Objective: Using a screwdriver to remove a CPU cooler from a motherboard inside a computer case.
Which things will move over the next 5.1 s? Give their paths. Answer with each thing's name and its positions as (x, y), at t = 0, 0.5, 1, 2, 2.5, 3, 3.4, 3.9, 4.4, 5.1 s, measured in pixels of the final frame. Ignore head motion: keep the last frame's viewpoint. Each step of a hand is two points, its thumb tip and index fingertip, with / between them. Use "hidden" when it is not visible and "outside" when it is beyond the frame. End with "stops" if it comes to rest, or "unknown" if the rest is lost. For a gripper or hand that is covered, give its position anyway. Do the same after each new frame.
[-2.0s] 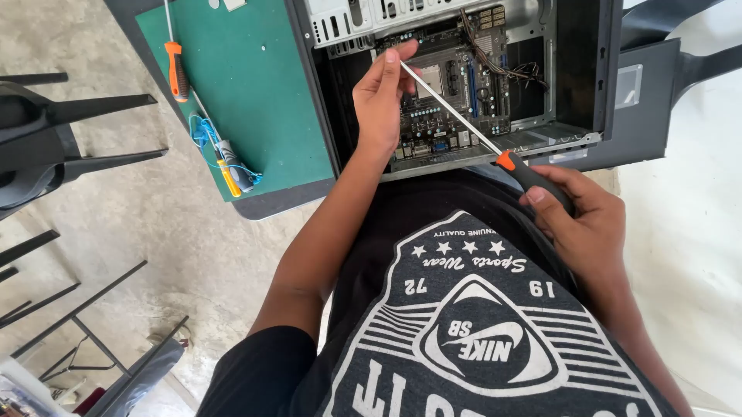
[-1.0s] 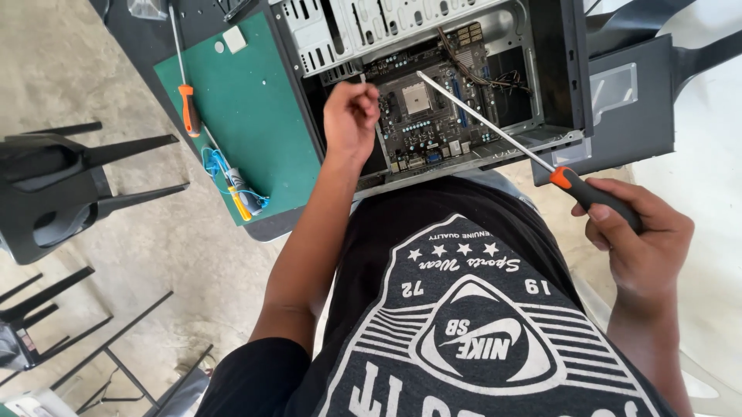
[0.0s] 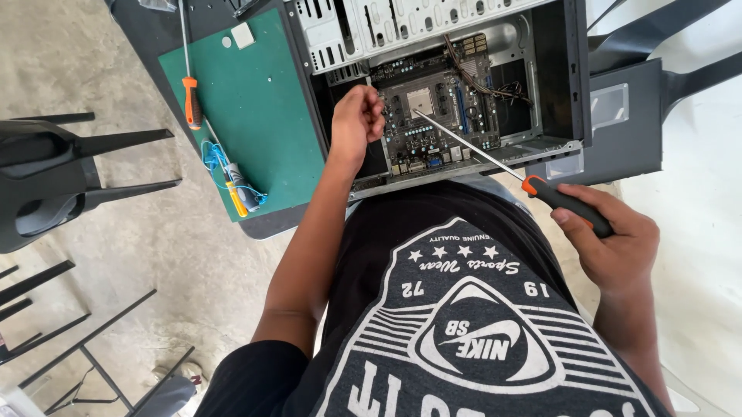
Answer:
long screwdriver with black and orange handle: (519, 178) (522, 176) (511, 183) (508, 183) (492, 172) (464, 160) (457, 154) (449, 146) (435, 130) (420, 117)
left hand: (361, 92)/(373, 104) (377, 100)/(382, 92) (374, 94)/(379, 78) (390, 103)/(385, 85) (386, 98)/(385, 79) (375, 90)/(377, 85) (373, 88)/(376, 84) (379, 93)/(384, 92) (401, 100)/(401, 100) (410, 106)/(411, 103)
right hand: (559, 210)/(567, 190) (561, 209)/(569, 191) (551, 219)/(563, 199) (546, 220)/(560, 201) (540, 200)/(531, 191) (499, 193)/(497, 180) (489, 188)/(490, 172) (480, 178)/(485, 156) (456, 155)/(466, 133) (445, 138)/(447, 115)

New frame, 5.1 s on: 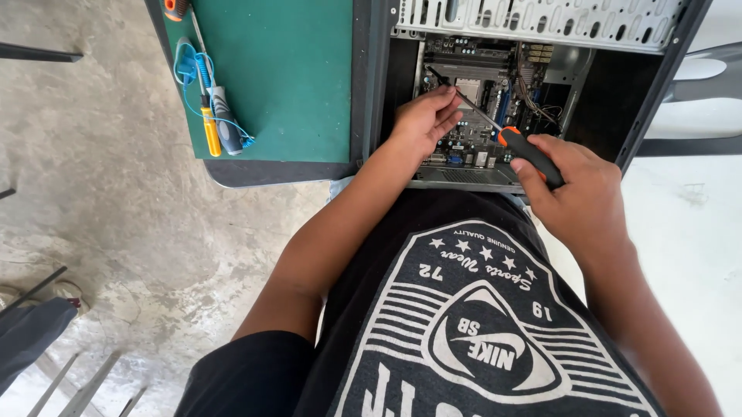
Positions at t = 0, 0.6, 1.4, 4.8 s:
left hand: (455, 94)/(452, 89) (452, 92)/(449, 87) (437, 56)/(422, 69) outside
right hand: (520, 164)/(532, 140) (515, 154)/(525, 132) (418, 21)/(468, 33) unknown

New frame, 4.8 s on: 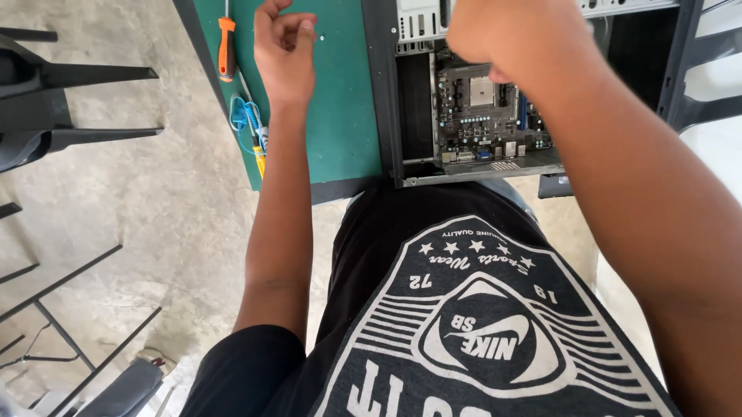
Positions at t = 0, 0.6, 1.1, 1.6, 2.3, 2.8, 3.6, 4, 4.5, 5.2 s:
long screwdriver with black and orange handle: hidden (596, 126) (594, 182) (521, 178) (510, 186) (504, 190) (466, 211) (475, 200) (503, 193) (535, 187)
small silver screw: hidden (469, 92) (436, 82) (427, 97) (584, 295) (494, 185) (363, 166) (378, 149) (392, 133) (425, 123)
left hand: (302, 23)/(289, 6) (265, 39)/(265, 28) (380, 83)/(392, 47) (466, 155)/(475, 144) (579, 301)/(584, 282) (559, 274)/(533, 230) (357, 161)/(363, 159) (354, 152)/(363, 148) (379, 129)/(391, 126) (413, 120)/(427, 113)

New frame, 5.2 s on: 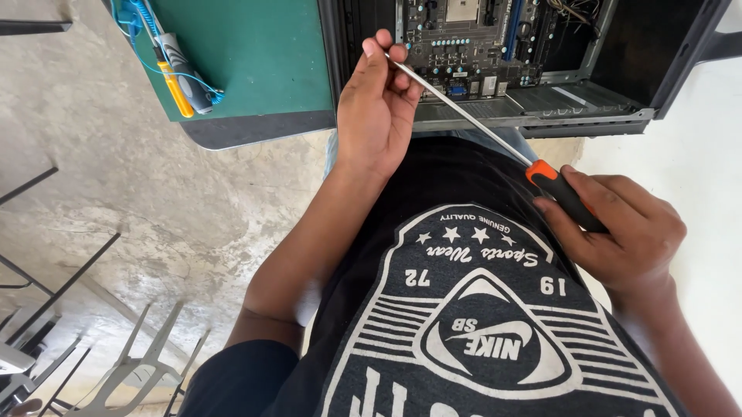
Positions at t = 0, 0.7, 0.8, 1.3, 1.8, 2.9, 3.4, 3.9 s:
long screwdriver with black and orange handle: (516, 155) (529, 156) (534, 157) (535, 153) (533, 150) (497, 123) (487, 124) (479, 126)
small silver screw: (386, 53) (391, 46) (393, 47) (403, 40) (395, 36) hidden hidden hidden
left hand: (370, 47)/(390, 38) (384, 44)/(423, 48) (384, 47)/(422, 44) (396, 41)/(432, 35) (390, 25)/(428, 34) (472, 190)/(459, 108) (463, 183)/(463, 110) (456, 181)/(463, 118)
right hand: (541, 195)/(568, 173) (560, 191)/(585, 178) (565, 192)/(589, 179) (572, 196)/(581, 175) (565, 190)/(579, 172) (523, 143)/(530, 122) (513, 144)/(517, 124) (502, 144)/(516, 124)

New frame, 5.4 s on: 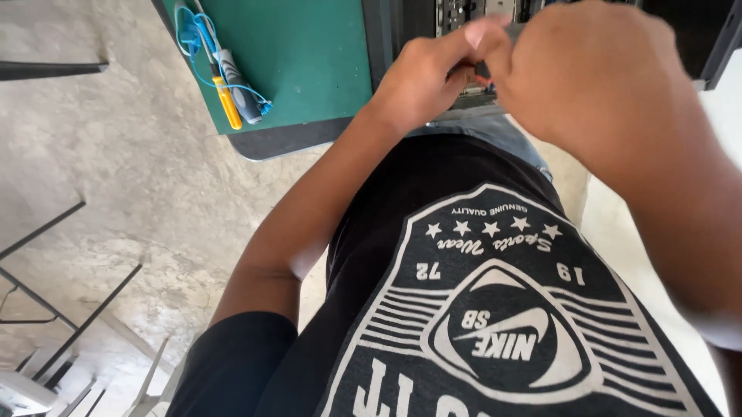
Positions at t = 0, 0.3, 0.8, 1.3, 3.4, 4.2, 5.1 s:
long screwdriver with black and orange handle: (483, 81) (496, 75) (494, 63) hidden hidden (662, 30) (595, 40)
left hand: (466, 76)/(500, 27) (470, 76)/outside (467, 63)/(490, 31) (476, 69)/(497, 33) (264, 24)/(267, 15) (446, 45)/(439, 29) outside
right hand: (475, 52)/(536, 69) (536, 88)/(495, 72) (500, 90)/(484, 50) (489, 39)/(521, 97) unknown

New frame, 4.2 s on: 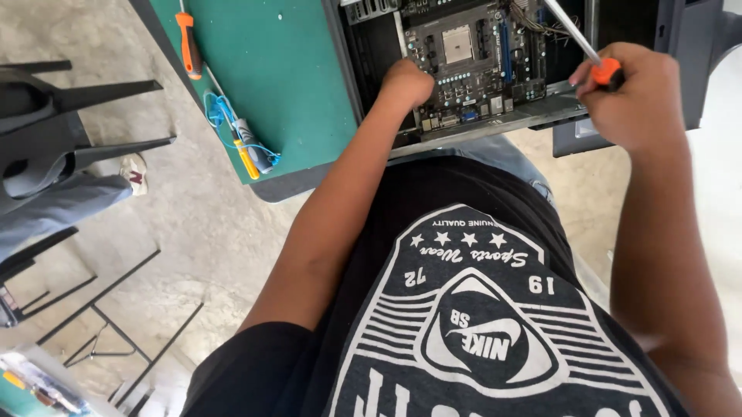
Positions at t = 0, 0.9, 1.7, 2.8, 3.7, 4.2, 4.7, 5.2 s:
long screwdriver with black and orange handle: (589, 53) (532, 69) (448, 127) (571, 104) (634, 92) (621, 81) (670, 47) (684, 26)
left hand: (416, 89)/(412, 76) (369, 40)/(375, 32) (282, 17)/(283, 13) (436, 20)/(438, 6) (500, 10)/outside outside (500, 43)/(481, 26) (469, 48)/outside
right hand: (592, 90)/(582, 89) (556, 96)/(544, 92) (468, 148)/(474, 144) (613, 138)/(608, 103) (679, 127)/(668, 102) (653, 124)/(645, 98) (701, 91)/(703, 61) (719, 54)/(730, 17)

